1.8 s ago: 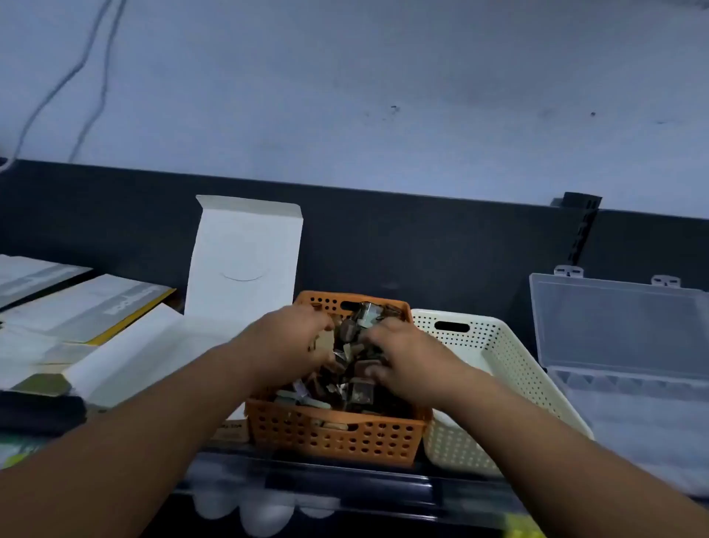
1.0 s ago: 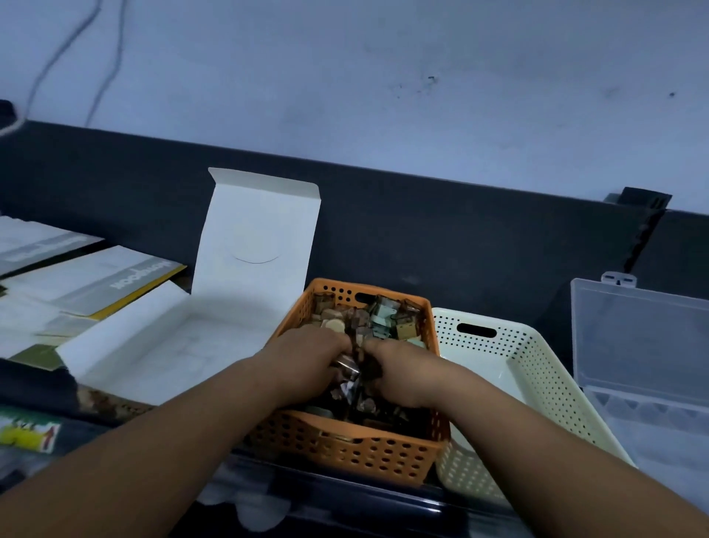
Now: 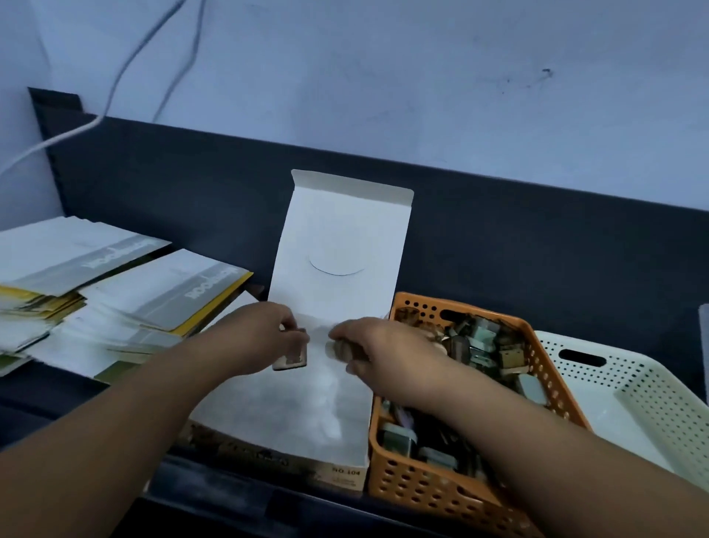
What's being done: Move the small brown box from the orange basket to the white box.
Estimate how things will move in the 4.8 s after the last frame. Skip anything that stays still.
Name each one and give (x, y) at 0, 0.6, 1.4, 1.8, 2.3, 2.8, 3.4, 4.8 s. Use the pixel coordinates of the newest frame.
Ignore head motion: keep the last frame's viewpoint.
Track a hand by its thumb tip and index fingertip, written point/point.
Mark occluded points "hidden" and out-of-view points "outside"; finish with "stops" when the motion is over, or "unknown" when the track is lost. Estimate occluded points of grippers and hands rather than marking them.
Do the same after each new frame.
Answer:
small dark brown box: (341, 351) (295, 347) stops
small brown box with tan lid: hidden (431, 334) (414, 326) (294, 343) hidden hidden (256, 417) (256, 417)
small translucent brown box: hidden hidden (460, 344) (332, 354) (339, 442) stops
small brown box: hidden hidden hidden hidden (435, 365) (445, 381) (278, 342) hidden
small brown box with rounded lid: hidden hidden hidden hidden hidden (495, 401) (336, 354) hidden
left hand: (307, 331)/(299, 332) (431, 345)/(439, 317) (417, 342)/(420, 296) (301, 361)/(297, 306) (447, 383)/(462, 340) (435, 398)/(462, 369) (279, 361)/(291, 317) (461, 358)/(466, 335)
right hand: (348, 353)/(327, 325) (454, 425)/(441, 383) (442, 370)/(441, 333) (339, 360)/(336, 309) (489, 434)/(467, 397) (486, 431)/(464, 394) (331, 368)/(318, 335) (515, 343)/(508, 321)

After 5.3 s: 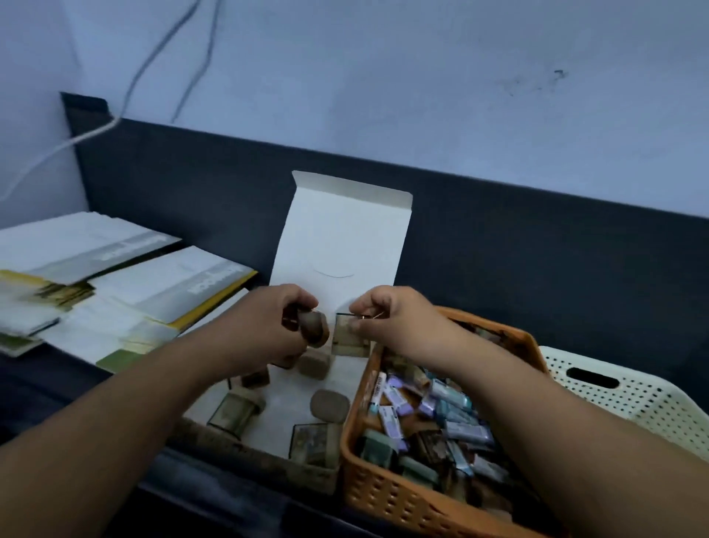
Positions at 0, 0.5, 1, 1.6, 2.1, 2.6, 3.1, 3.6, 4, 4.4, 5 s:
small brown box: (310, 326) (317, 371) (317, 371) (317, 371) (317, 371) hidden hidden hidden hidden hidden hidden
small brown box: hidden hidden (443, 340) (445, 338) (290, 313) hidden hidden hidden hidden hidden hidden
small dark green box: hidden hidden hidden (468, 360) (356, 315) (330, 340) stops
small tube with blue cap: hidden hidden hidden hidden hidden hidden hidden (443, 401) (475, 358) hidden hidden
left hand: (309, 338)/(322, 303) (339, 344)/(347, 300) (440, 348)/(449, 331) (437, 348)/(447, 333) (293, 330)/(302, 293) (362, 345)/(360, 298) (406, 400)/(401, 335) (403, 401)/(399, 342) stops
right hand: (349, 321)/(349, 310) (433, 337)/(428, 317) (482, 392)/(473, 352) (469, 377)/(464, 350) (358, 323)/(359, 307) (433, 371)/(426, 344) (473, 430)/(456, 385) (447, 431)/(429, 377) (463, 365)/(462, 366) (546, 383)/(539, 346) (461, 434)/(447, 408)

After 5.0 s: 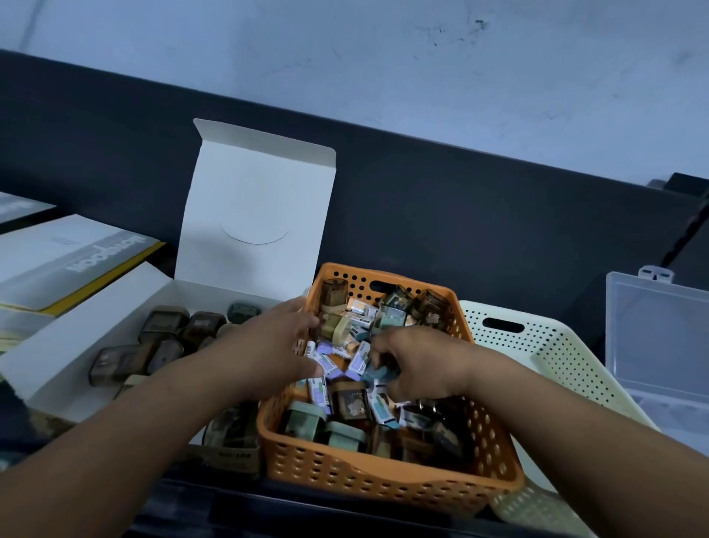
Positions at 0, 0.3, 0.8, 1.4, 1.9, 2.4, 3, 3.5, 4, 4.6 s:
small tube with purple cap: (380, 364) (388, 345) (494, 367) (494, 367) (494, 367) (494, 367) (494, 367) hidden hidden hidden
small blue and purple tubes: hidden hidden hidden (360, 371) (366, 354) (363, 352) (493, 356) hidden hidden hidden
small pastel tubes: hidden hidden hidden hidden hidden hidden hidden (391, 383) (392, 374) (510, 366)
left hand: (326, 365)/(324, 309) (326, 365)/(325, 307) (328, 365)/(326, 302) (326, 361)/(325, 302) (327, 364)/(328, 304) (327, 363)/(328, 307) (327, 367)/(328, 310) (326, 363)/(327, 309) (326, 366)/(328, 310) (358, 349)/(350, 286)
right hand: (386, 392)/(373, 369) (387, 359)/(382, 346) (454, 319)/(447, 287) (374, 375)/(348, 356) (370, 365)/(358, 348) (363, 368)/(364, 359) (468, 328)/(475, 291) (397, 411)/(366, 387) (393, 388)/(378, 381) (505, 324)/(502, 305)

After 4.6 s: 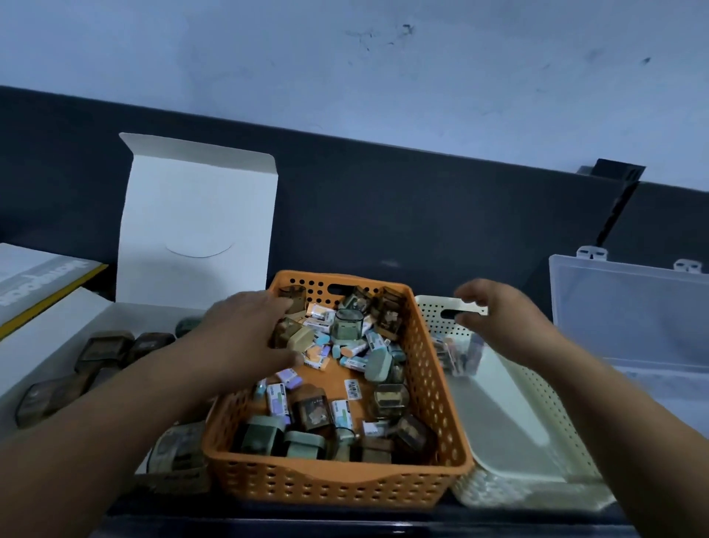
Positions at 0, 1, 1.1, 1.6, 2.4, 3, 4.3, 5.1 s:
small translucent green box: hidden (233, 291) (177, 294) (122, 385) hidden hidden hidden hidden
small box with mint lid: (380, 365) (281, 303) (221, 311) (176, 358) hidden hidden hidden hidden
small white tubes: hidden hidden hidden hidden (316, 332) (388, 368) hidden hidden
small amber box: hidden hidden hidden hidden (356, 352) (422, 334) hidden hidden
left hand: (310, 354)/(300, 291) (237, 280)/(261, 261) (187, 284)/(202, 258) (140, 357)/(141, 323) (326, 346)/(329, 312) (389, 383)/(396, 368) (277, 346)/(283, 311) (358, 440)/(370, 434)
right hand: (456, 314)/(452, 295) (284, 304)/(286, 284) (233, 307)/(240, 284) (193, 335)/(187, 299) (352, 380)/(348, 350) (430, 345)/(429, 318) (368, 397)/(339, 363) (402, 383)/(370, 366)

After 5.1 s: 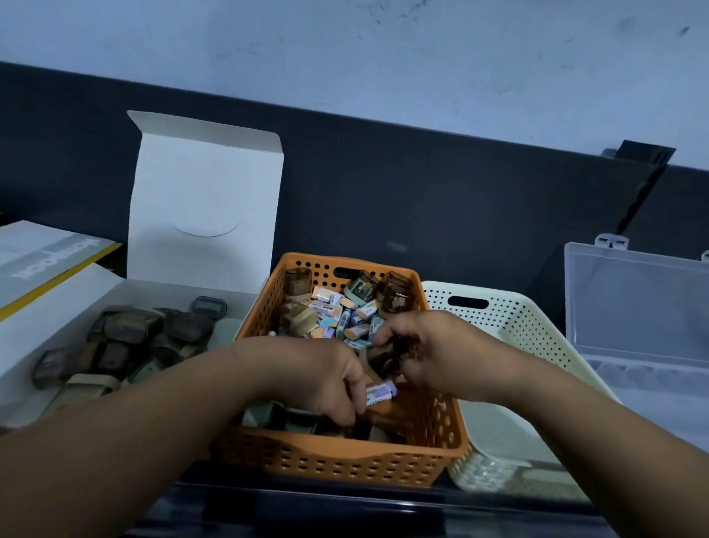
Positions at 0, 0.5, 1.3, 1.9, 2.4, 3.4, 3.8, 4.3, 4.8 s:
small brown box with tan lid: (388, 357) (358, 316) (349, 315) (263, 287) (163, 321) hidden hidden hidden hidden
small brown box with beige lid: hidden (358, 423) (372, 407) (202, 282) (119, 322) hidden hidden hidden hidden
small smoky box: hidden hidden hidden hidden hidden hidden hidden (328, 252) (138, 309)
small dark brown box: hidden hidden hidden hidden hidden (391, 289) (387, 293) (353, 268) (214, 295)
left hand: (357, 420)/(370, 415) (382, 426)/(380, 405) (364, 423)/(396, 390) (221, 310)/(220, 265) (124, 322)/(117, 303) (315, 272)/(323, 261) (364, 282)/(379, 276) (331, 257)/(333, 248) (138, 291)/(156, 280)
right hand: (403, 365)/(372, 348) (380, 321)/(356, 303) (366, 321)/(342, 301) (283, 289)/(260, 271) (174, 312)/(155, 312) (394, 299)/(383, 279) (394, 301)/(378, 280) (353, 273)/(351, 254) (203, 299)/(193, 269)

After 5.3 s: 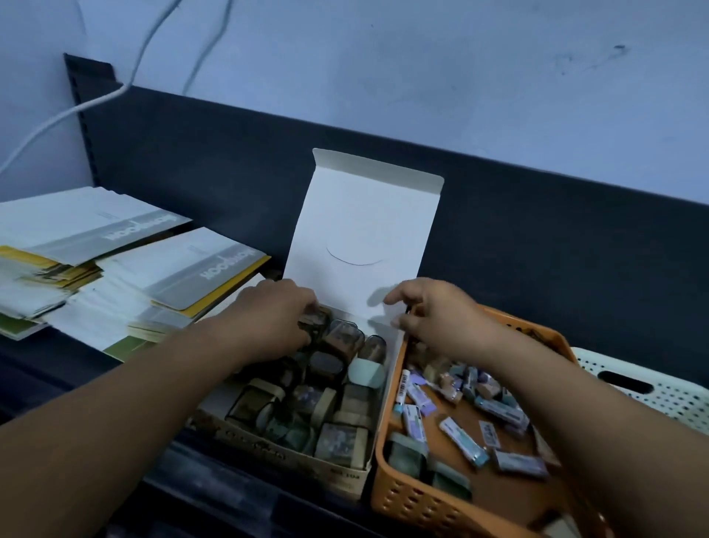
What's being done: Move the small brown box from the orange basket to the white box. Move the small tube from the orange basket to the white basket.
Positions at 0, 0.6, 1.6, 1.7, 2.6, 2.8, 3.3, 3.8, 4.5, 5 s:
small tan box: hidden (444, 365) (629, 379) (620, 374) (338, 321) (355, 335) hidden hidden hidden hidden
small brown box: hidden (537, 346) (554, 352) (557, 354) (281, 333) hidden hidden hidden hidden hidden
bunch of small pastel tubes: hidden hidden hidden hidden hidden hidden (490, 387) (490, 391) (635, 386) (667, 472)
left hand: (311, 332)/(321, 301) (425, 327)/(433, 302) (539, 357)/(546, 343) (541, 360)/(549, 347) (284, 325)/(296, 320) (314, 309)/(324, 293) (438, 361)/(421, 317) (429, 357)/(420, 334) (421, 337)/(424, 331) (418, 338)/(420, 325)
right hand: (390, 316)/(381, 302) (442, 379)/(438, 356) (615, 390)/(616, 354) (608, 385)/(608, 346) (339, 317)/(332, 299) (377, 336)/(357, 328) (487, 405)/(471, 366) (491, 403)/(473, 381) (632, 374)/(627, 366) (565, 365)/(546, 345)

